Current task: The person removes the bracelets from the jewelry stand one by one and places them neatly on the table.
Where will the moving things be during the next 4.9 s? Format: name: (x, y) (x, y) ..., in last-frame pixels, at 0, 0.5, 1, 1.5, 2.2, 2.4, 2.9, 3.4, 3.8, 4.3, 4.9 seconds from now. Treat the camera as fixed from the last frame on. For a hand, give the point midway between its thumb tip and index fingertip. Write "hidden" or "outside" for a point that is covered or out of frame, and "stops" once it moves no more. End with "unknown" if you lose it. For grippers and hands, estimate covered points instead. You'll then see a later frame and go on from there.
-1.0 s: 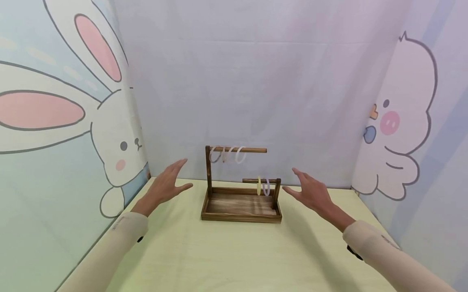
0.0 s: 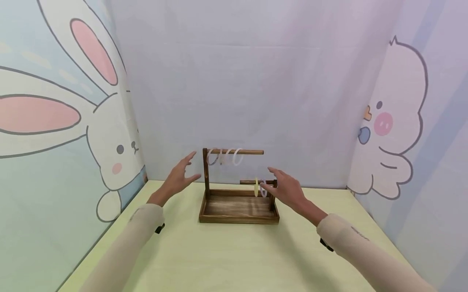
left hand: (196, 164) (201, 160) (204, 157) stops
right hand: (266, 178) (259, 176) (251, 172) (242, 168) (235, 164) (234, 163) (232, 164) (233, 165) (236, 165) (242, 163) (250, 162)

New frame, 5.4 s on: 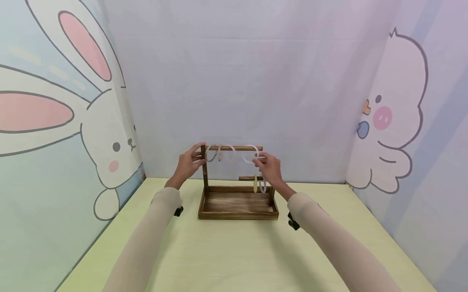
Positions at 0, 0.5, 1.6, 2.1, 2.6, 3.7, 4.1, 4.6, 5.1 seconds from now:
thin white bangle: (251, 154) (257, 154) (270, 155) (269, 158) (263, 161) (241, 172) (233, 180) (224, 191) (218, 203)
right hand: (254, 158) (261, 158) (275, 158) (276, 161) (269, 164) (248, 173) (239, 181) (231, 191) (223, 203)

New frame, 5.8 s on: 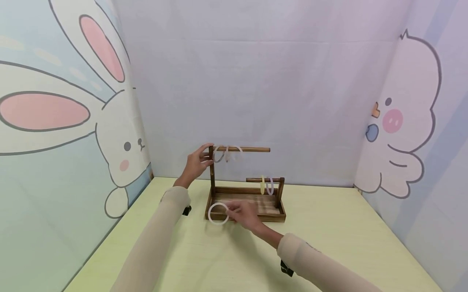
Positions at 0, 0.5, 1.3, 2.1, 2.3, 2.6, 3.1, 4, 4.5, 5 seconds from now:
thin white bangle: (219, 213) (215, 226) (213, 229) stops
right hand: (224, 213) (221, 223) (219, 224) (218, 226) (218, 226) (219, 226) (218, 227) (226, 210) (233, 194) (235, 183)

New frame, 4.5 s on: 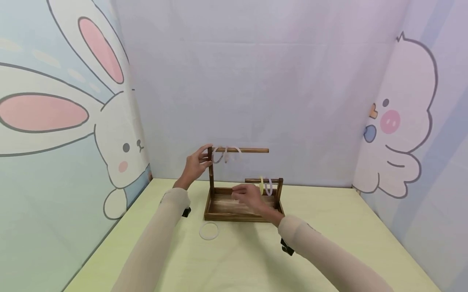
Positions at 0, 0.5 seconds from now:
right hand: (231, 195) (234, 184)

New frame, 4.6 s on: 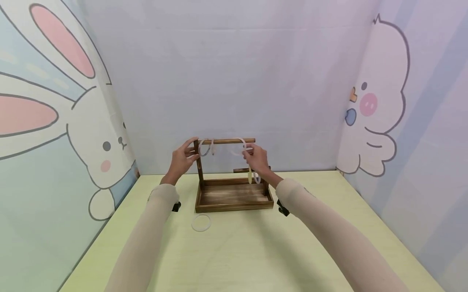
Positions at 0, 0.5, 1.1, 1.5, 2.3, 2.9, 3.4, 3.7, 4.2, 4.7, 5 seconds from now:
translucent pale pink bangle: (238, 146) (243, 146) (252, 146) (255, 146) (258, 149) (253, 156) (248, 161) (243, 165) (239, 174) (231, 189) (227, 197)
right hand: (242, 149) (248, 149) (258, 149) (261, 149) (265, 155) (260, 161) (255, 165) (250, 169) (247, 176) (239, 190) (233, 197)

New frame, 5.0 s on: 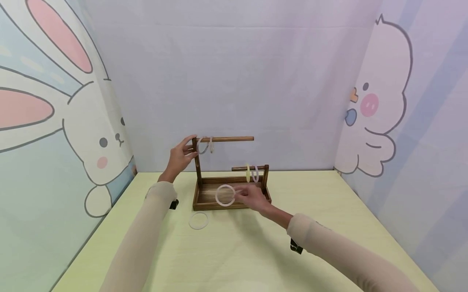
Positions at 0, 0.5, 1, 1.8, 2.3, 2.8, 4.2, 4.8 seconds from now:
translucent pale pink bangle: (226, 195) (220, 208) (219, 214) (218, 214) (218, 215) (218, 216) stops
right hand: (232, 196) (228, 207) (226, 213) (225, 214) (225, 216) stops

